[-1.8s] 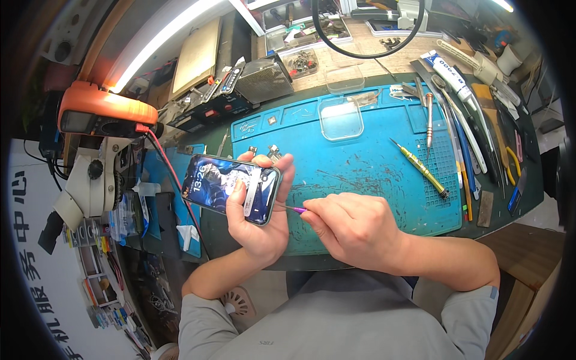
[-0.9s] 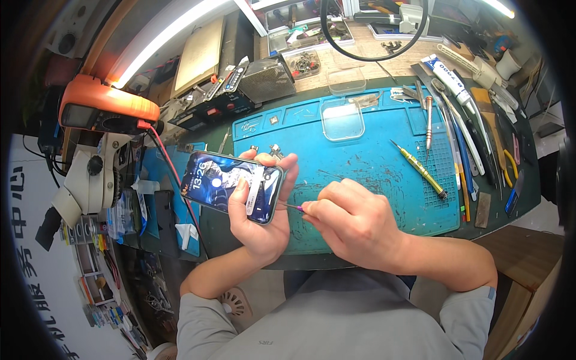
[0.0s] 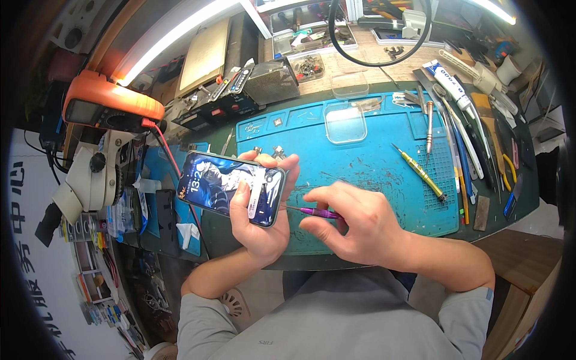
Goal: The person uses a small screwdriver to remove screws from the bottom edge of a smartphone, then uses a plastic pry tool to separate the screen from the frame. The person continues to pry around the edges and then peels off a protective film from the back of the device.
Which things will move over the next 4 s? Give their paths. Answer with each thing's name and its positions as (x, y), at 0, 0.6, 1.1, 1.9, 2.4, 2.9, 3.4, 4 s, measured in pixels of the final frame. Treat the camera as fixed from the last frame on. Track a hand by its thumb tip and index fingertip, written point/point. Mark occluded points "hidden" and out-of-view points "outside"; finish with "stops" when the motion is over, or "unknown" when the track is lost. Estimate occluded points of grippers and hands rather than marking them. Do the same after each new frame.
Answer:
left hand: (241, 187)/(251, 153) (242, 185)/(251, 152) (243, 183)/(253, 150) (245, 180)/(259, 149) (247, 177)/(265, 150) (247, 175)/(262, 148) (250, 174)/(265, 149) (255, 175)/(262, 148)
right hand: (311, 218)/(317, 209) (310, 213)/(317, 210) (313, 214)/(320, 206) (316, 215)/(322, 204) (314, 216)/(323, 205) (315, 201)/(322, 202) stops

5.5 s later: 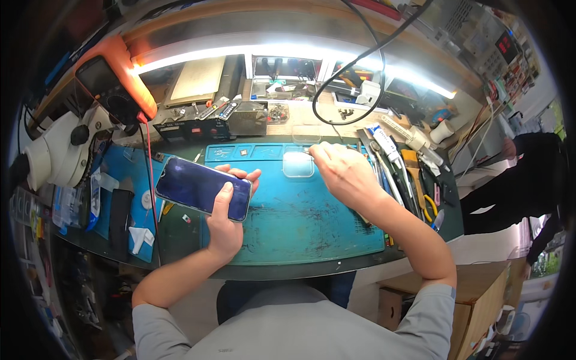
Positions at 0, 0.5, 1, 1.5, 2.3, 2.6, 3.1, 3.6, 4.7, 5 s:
smartphone: (203, 189) (212, 187) (213, 185) (215, 183) (266, 197) (271, 206) (276, 214) (268, 215) (273, 214) (274, 214)
purple screwdriver: (308, 151) (319, 141) (329, 132) (341, 137) stops
yellow screwdriver: (364, 219) (364, 219) (364, 219) (364, 219) (378, 181) (359, 174) stops
small thin pry tool: hidden hidden hidden hidden hidden hidden hidden hidden (354, 141) (383, 124)
left hand: (226, 187)/(229, 167) (240, 188)/(237, 169) (243, 188)/(240, 169) (242, 187)/(242, 168) (278, 211)/(280, 184) (275, 225)/(277, 189) (264, 214)/(258, 198) (257, 198)/(252, 186) (262, 203)/(260, 181) (263, 205)/(261, 179)
right hand: (320, 162)/(318, 154) (315, 164)/(305, 159) (330, 151)/(329, 145) (337, 122)/(346, 117) (384, 186)/(386, 179) (399, 181)/(400, 179) (362, 149)/(363, 142) (360, 144)/(364, 143) (353, 142)/(359, 150) (378, 129)/(380, 131)

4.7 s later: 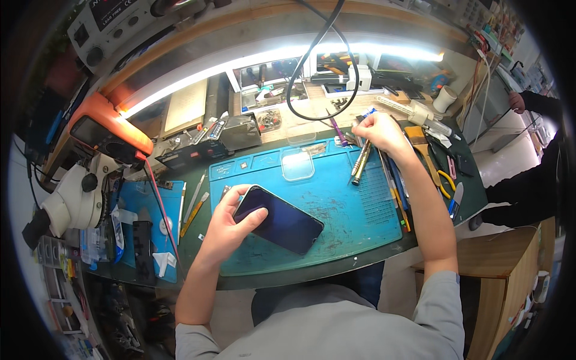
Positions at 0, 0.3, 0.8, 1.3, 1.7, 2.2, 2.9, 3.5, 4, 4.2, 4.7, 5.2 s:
smartphone: (279, 220) (280, 220) (273, 217) (269, 222) (272, 226) (271, 226) (271, 228) (271, 230) (271, 230) (271, 230) (275, 228) (277, 231)
small thin pry tool: (355, 129) (381, 105) (294, 209) (288, 187) (284, 195) (281, 196) (280, 198) (281, 202) (279, 205) (277, 204) (281, 201) (282, 207)
left hand: (266, 212)/(261, 191) (266, 214)/(263, 189) (258, 200)/(265, 192) (265, 214)/(269, 195) (270, 224)/(272, 203) (269, 223)/(272, 204) (270, 224)/(270, 204) (271, 229)/(270, 207) (270, 229)/(269, 208) (271, 228)/(269, 207) (279, 226)/(276, 205) (280, 232)/(277, 210)
right hand: (353, 130)/(362, 137) (376, 111)/(379, 113) (302, 214)/(306, 208) (306, 192)/(297, 183) (303, 202)/(293, 191) (302, 206)/(291, 193) (300, 212)/(290, 199) (301, 209)/(291, 202) (296, 209)/(286, 206) (294, 209)/(284, 206) (297, 208)/(287, 199) (295, 207)/(287, 206)

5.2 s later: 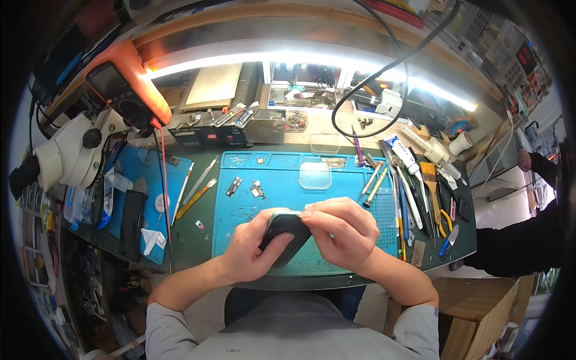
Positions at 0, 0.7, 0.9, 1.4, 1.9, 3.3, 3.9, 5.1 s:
small thin pry tool: (300, 215) (288, 214) (290, 216) (291, 217) (291, 218) (301, 211) (299, 211) (293, 214)
left hand: (288, 238)/(290, 215) (287, 238)/(289, 217) (289, 240)/(289, 218) (289, 242)/(289, 220) (289, 242)/(289, 220) (284, 235)/(283, 215) (282, 237)/(281, 216) (278, 236)/(275, 215)
right hand: (310, 217)/(307, 215) (301, 220)/(294, 219) (301, 219)/(296, 218) (302, 219)/(297, 218) (300, 220)/(297, 217) (312, 220)/(308, 212) (309, 219)/(306, 214) (306, 218)/(303, 214)

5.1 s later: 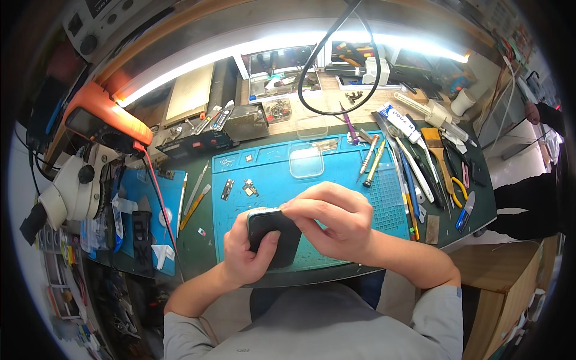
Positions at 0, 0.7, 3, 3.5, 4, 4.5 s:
smartphone: (274, 237) hidden hidden (274, 239) (263, 238) (246, 227)
right hand: (297, 211)/(289, 208) (295, 211)/(288, 208) (292, 216)/(283, 211) (292, 215)/(284, 211) (282, 218)/(278, 214) (273, 224)/(280, 227)

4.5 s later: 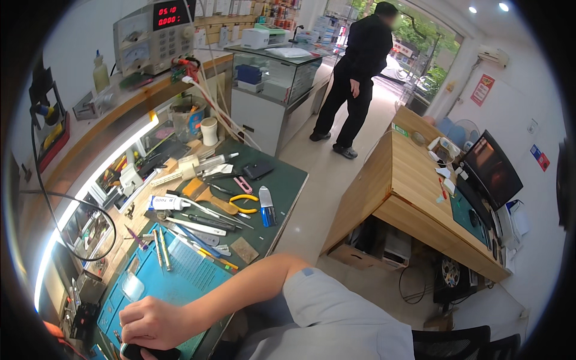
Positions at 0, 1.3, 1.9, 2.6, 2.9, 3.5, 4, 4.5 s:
smartphone: (148, 353) (130, 356) outside (158, 358) outside outside outside outside
left hand: (143, 344)/(127, 342) (137, 352)/(127, 342) outside/(124, 348) outside/(146, 350) outside/(147, 353) outside/(147, 355) outside/(149, 357) outside/(149, 359)
right hand: (134, 341)/(136, 339) (144, 354)/(145, 348) outside (169, 352)/(154, 359) (168, 353)/(151, 359) (166, 352)/(148, 359) (168, 356)/outside (170, 359)/outside

